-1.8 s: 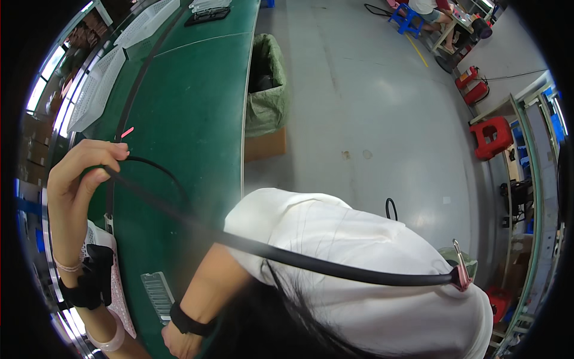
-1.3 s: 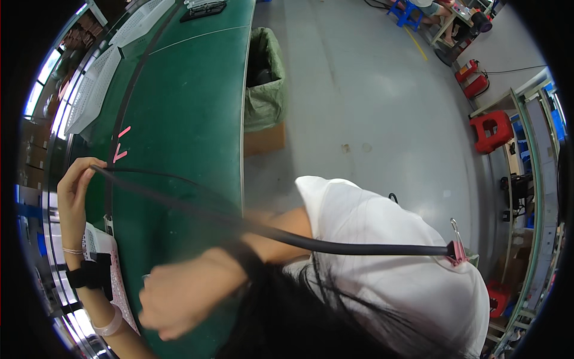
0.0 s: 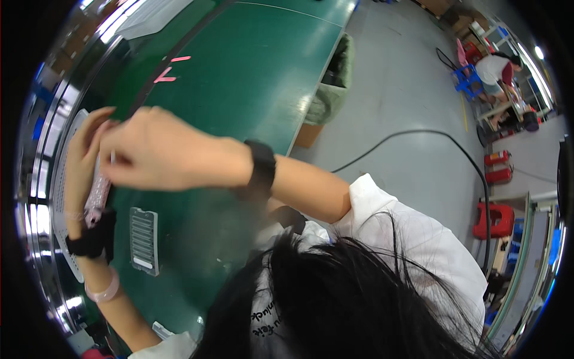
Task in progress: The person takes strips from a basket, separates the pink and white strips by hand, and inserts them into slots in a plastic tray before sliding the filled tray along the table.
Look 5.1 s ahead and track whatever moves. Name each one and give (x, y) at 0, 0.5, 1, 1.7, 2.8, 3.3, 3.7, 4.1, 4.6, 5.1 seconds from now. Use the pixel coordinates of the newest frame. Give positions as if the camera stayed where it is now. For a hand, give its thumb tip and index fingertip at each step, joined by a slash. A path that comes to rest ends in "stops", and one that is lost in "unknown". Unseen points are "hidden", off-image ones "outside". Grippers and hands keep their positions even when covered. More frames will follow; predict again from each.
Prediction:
bunch of pink and white strips: hidden hidden hidden hidden hidden hidden (74, 199) (63, 203) (48, 221) (145, 266)
left hand: (100, 132)/(105, 118) (74, 244)/(69, 236) (96, 220)/(89, 200) (95, 208)/(92, 201) (89, 199)/(86, 209) (86, 210)/(86, 204) (80, 206)/(79, 198) (64, 202)/(71, 200) (44, 216)/(47, 212) (141, 265)/(149, 254)
right hand: (103, 181)/(111, 174) (149, 144)/(158, 138) (147, 114)/(155, 121) (151, 113)/(154, 121) (149, 114)/(153, 121) (158, 104)/(158, 111) (159, 104)/(159, 111) (155, 106)/(154, 113) (152, 110)/(151, 117) (126, 194)/(112, 183)

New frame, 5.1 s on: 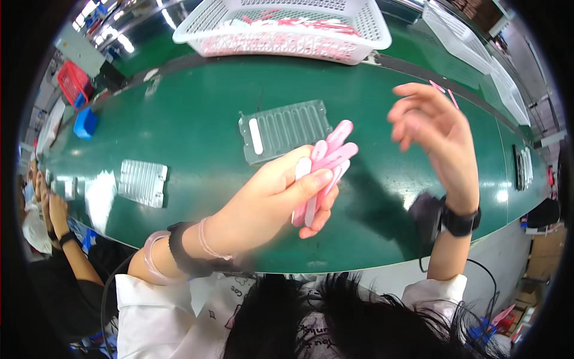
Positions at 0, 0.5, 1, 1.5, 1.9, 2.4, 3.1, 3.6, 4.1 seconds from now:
bunch of pink and white strips: (321, 171) (309, 183) (270, 166) (271, 160) (278, 205) (267, 200) (260, 154) (239, 138) (236, 152)
left hand: (328, 167)/(339, 171) (314, 179)/(328, 182) (273, 169)/(288, 175) (273, 159)/(288, 168) (276, 204)/(281, 224) (270, 193)/(271, 222) (266, 155)/(276, 168) (241, 132)/(255, 145) (240, 151)/(252, 155)
right hand: (408, 127)/(397, 93) (329, 172)/(320, 133) (301, 154)/(297, 143) (314, 150)/(309, 150) (301, 149)/(290, 133) (300, 179)/(274, 155) (281, 136)/(281, 131) (305, 114)/(300, 105) (292, 166)/(279, 143)

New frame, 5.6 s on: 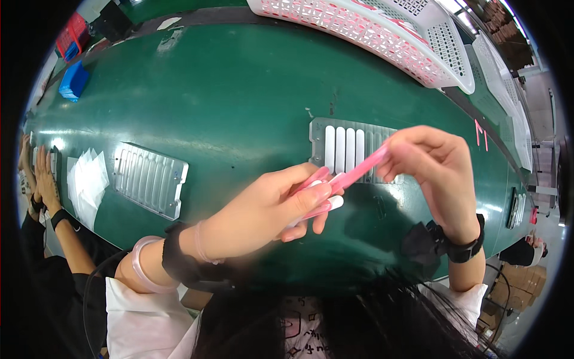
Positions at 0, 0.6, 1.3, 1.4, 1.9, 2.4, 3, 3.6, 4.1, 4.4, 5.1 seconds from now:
left hand: (330, 182)/(340, 196) (324, 178)/(329, 190) (332, 195)/(336, 201) (331, 196)/(334, 195) (330, 198)/(331, 188) (333, 195)/(332, 185) (328, 179)/(333, 184) (335, 193)/(333, 190) (331, 189)/(325, 187) (333, 190)/(317, 195) (328, 189)/(315, 192)
right hand: (399, 146)/(388, 140) (410, 135)/(412, 128) (402, 149)/(397, 137) (398, 130)/(397, 124) (371, 184)/(370, 146) (377, 178)/(371, 168) (413, 130)/(410, 131) (377, 239)/(372, 238) (418, 144)/(422, 134) (408, 130)/(407, 120) (397, 145)/(400, 123)

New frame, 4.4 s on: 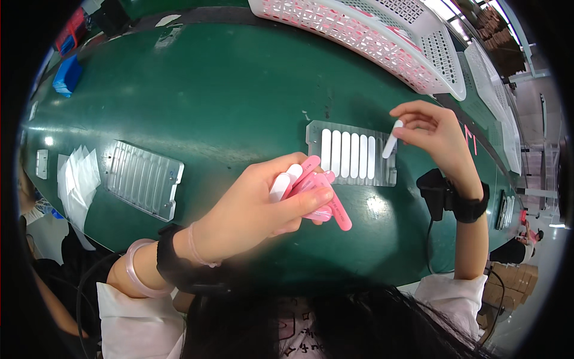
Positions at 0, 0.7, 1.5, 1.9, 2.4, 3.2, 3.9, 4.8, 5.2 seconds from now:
clear plastic slotted tray: (352, 154) (352, 154) (352, 154) (352, 154) (305, 120) (113, 66) stops
clear plastic slotted tray: (143, 180) (143, 180) (143, 180) (143, 180) (143, 180) (274, 145) (359, 131) (368, 137) (368, 137)
bunch of pink and white strips: (308, 187) (308, 186) (307, 187) (306, 184) (321, 216) (335, 245) (312, 184) (298, 163) (302, 166)
left hand: (330, 190)/(314, 195) (324, 189)/(311, 193) (322, 188)/(321, 192) (325, 180)/(323, 188) (343, 222)/(341, 221) (339, 252)/(336, 254) (326, 196)/(333, 192) (310, 165)/(322, 165) (319, 173)/(326, 164)
right hand: (399, 133)/(398, 124) (389, 147)/(391, 126) (398, 161)/(401, 146) (392, 149)/(393, 132) (361, 158)/(362, 70) (129, 194)/(96, 134) (374, 159)/(366, 92) (365, 177)/(355, 154) (345, 175)/(346, 164)

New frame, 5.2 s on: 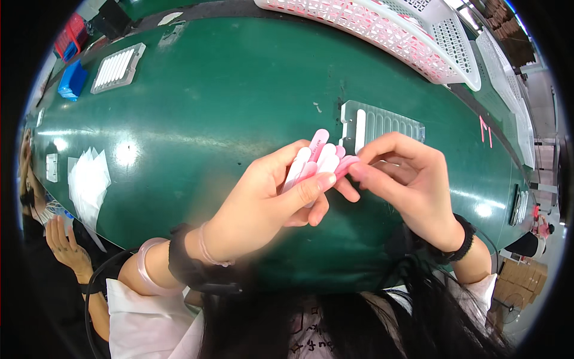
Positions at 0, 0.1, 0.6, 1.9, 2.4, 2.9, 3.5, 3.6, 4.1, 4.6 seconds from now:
bunch of pink and white strips: (316, 162) (313, 161) (310, 153) (314, 155) (321, 159) (334, 173) (337, 174) (337, 174) (339, 187) (336, 191)
left hand: (333, 169)/(341, 159) (331, 169)/(340, 156) (322, 157)/(339, 146) (326, 161)/(336, 158) (329, 170)/(342, 170) (341, 184)/(353, 174) (339, 174)/(357, 181) (339, 172)/(356, 183) (344, 191)/(359, 195) (347, 190)/(352, 192)
right hand: (360, 171)/(361, 159) (365, 172)/(366, 164) (396, 146)/(390, 133) (410, 106)/(407, 105) (381, 154)/(383, 115) (376, 189)/(372, 166) (402, 111)/(404, 104) (397, 118)/(400, 106) (376, 168)/(368, 156) (390, 175)/(382, 164)

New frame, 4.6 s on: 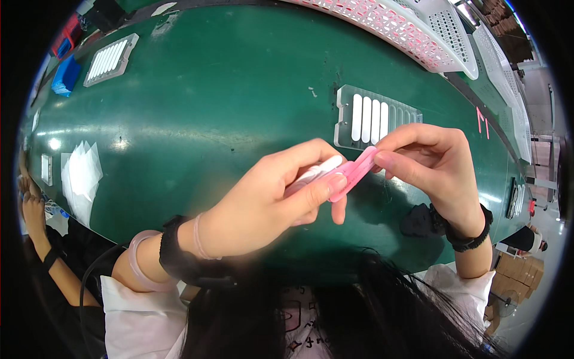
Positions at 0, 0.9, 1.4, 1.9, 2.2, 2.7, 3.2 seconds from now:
bunch of pink and white strips: (330, 176) (317, 167) (317, 165) (320, 167) (315, 159) (319, 163) (321, 169)
left hand: (342, 174)/(347, 177) (337, 170)/(340, 171) (330, 166)/(345, 164) (334, 167)/(342, 160) (328, 155)/(334, 156) (329, 164)/(342, 156) (334, 170)/(343, 156)
right hand: (386, 159)/(378, 149) (372, 179)/(368, 148) (404, 110)/(408, 99) (366, 158)/(363, 150) (431, 125)/(435, 116) (410, 169)/(411, 152) (383, 158)/(384, 145)

